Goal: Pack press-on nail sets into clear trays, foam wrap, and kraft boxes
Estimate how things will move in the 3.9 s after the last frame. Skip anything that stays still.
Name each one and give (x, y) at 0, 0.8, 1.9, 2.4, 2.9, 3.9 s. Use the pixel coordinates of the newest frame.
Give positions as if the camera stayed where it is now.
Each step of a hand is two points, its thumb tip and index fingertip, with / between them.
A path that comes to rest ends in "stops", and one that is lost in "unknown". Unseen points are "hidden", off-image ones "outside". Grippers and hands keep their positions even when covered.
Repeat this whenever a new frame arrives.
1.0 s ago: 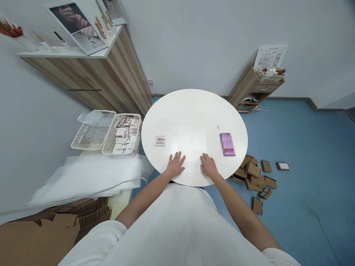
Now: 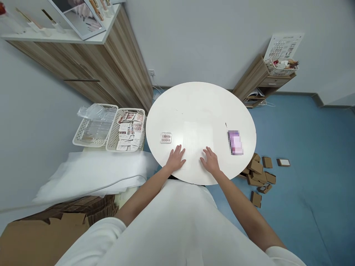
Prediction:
clear tray of press-on nails: (166, 137) (167, 139) (198, 157) stops
left hand: (183, 160)/(184, 150) (162, 142)/(162, 139) (193, 161)/(194, 161) (190, 163)/(191, 157) (190, 169)/(189, 169) (193, 163)/(193, 164)
right hand: (202, 158)/(203, 151) (171, 147)/(172, 139) (208, 167)/(202, 159) (206, 167)/(202, 161) (203, 166)/(202, 168) (211, 164)/(209, 166)

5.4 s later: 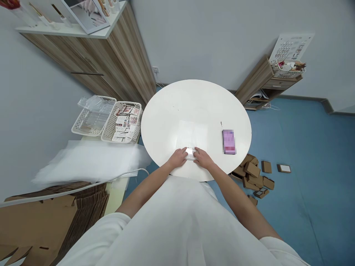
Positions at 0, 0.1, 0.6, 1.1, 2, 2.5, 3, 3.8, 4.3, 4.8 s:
white foam wrap sheet: (191, 143) (191, 143) (194, 148) (193, 155) (193, 155) (191, 149) (191, 150) (193, 145) stops
left hand: (186, 160)/(187, 157) (185, 162)/(188, 158) (188, 161)/(189, 159) (189, 156)/(188, 160) (190, 143)/(189, 144) (188, 156)/(188, 149) (188, 164)/(190, 155) (189, 158)/(192, 147) (190, 161)/(193, 151) (189, 163)/(192, 151)
right hand: (195, 162)/(194, 157) (195, 163)/(194, 158) (197, 163)/(195, 160) (197, 160)/(197, 160) (199, 158)/(198, 160) (195, 150)/(196, 153) (197, 154)/(196, 149) (195, 157)/(194, 149) (203, 157)/(211, 154) (202, 148)/(202, 150)

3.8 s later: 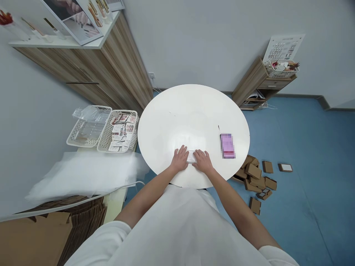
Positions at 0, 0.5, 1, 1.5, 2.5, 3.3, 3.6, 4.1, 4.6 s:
left hand: (188, 164)/(190, 154) (189, 169)/(191, 158) (188, 170)/(190, 158) (187, 169)/(190, 158) (187, 172)/(191, 164) (180, 157)/(174, 155) (180, 159)/(180, 159) (184, 165)/(182, 164) (188, 169)/(191, 166)
right hand: (194, 164)/(193, 155) (202, 163)/(210, 159) (200, 154)/(201, 155) (191, 155)/(190, 154) (193, 163)/(190, 157) (193, 163)/(189, 157) stops

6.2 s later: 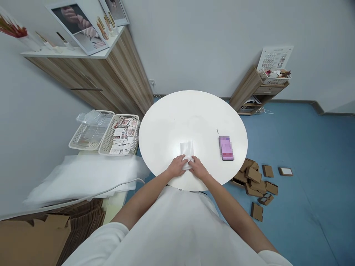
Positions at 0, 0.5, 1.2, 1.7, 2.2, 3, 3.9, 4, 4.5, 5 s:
white foam wrap sheet: (187, 154) (188, 161) (187, 158) (186, 159) (188, 159) (183, 156) (152, 141) stops
left hand: (185, 171)/(188, 162) (186, 178)/(188, 168) (186, 164)/(185, 160) (183, 160)/(180, 158) (180, 161)/(177, 159) (178, 160)/(179, 156) (147, 144)/(147, 142) (147, 144)/(147, 142) (145, 144)/(144, 142) (140, 161)/(137, 158)
right hand: (192, 169)/(189, 164) (191, 177)/(189, 172) (190, 164)/(190, 164) (191, 157)/(192, 154) (196, 165)/(199, 159) (188, 160)/(186, 158) (154, 141)/(157, 138) (154, 140)/(158, 138) (156, 141)/(159, 139) (164, 155)/(166, 151)

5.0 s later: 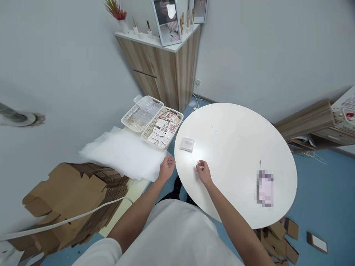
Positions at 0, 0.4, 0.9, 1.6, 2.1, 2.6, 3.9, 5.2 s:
kraft cardboard box blank: (64, 198) (64, 198) (64, 198) (72, 201) (65, 203) (71, 201) (100, 172) (227, 172)
left hand: (175, 162)/(172, 156) (169, 183)/(169, 180) (71, 225)/(51, 228) (46, 243)/(41, 239) (31, 251)/(25, 249) (47, 246)/(35, 245) (69, 201)/(71, 194) (210, 172)/(207, 166)
right hand: (198, 166)/(200, 161) (189, 179)/(188, 177) (125, 187)/(124, 181) (102, 183)/(99, 178) (96, 181)/(94, 173) (95, 191)/(97, 183) (135, 173)/(135, 165) (247, 194)/(247, 186)

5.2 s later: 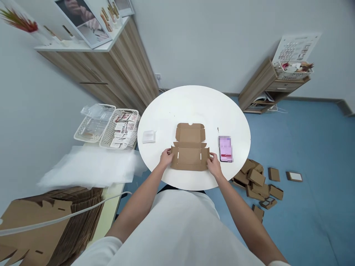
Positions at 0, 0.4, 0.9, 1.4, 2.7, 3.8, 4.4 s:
left hand: (174, 153)/(172, 150) (173, 163)/(165, 157) (174, 167)/(166, 161) (175, 166)/(167, 162) (170, 161)/(169, 163) (172, 164)/(172, 158) (172, 158)/(172, 158)
right hand: (209, 160)/(210, 154) (207, 153)/(207, 145) (201, 148)/(200, 141) (205, 154)/(202, 143) (192, 173)/(195, 151) (189, 171)/(189, 150) unknown

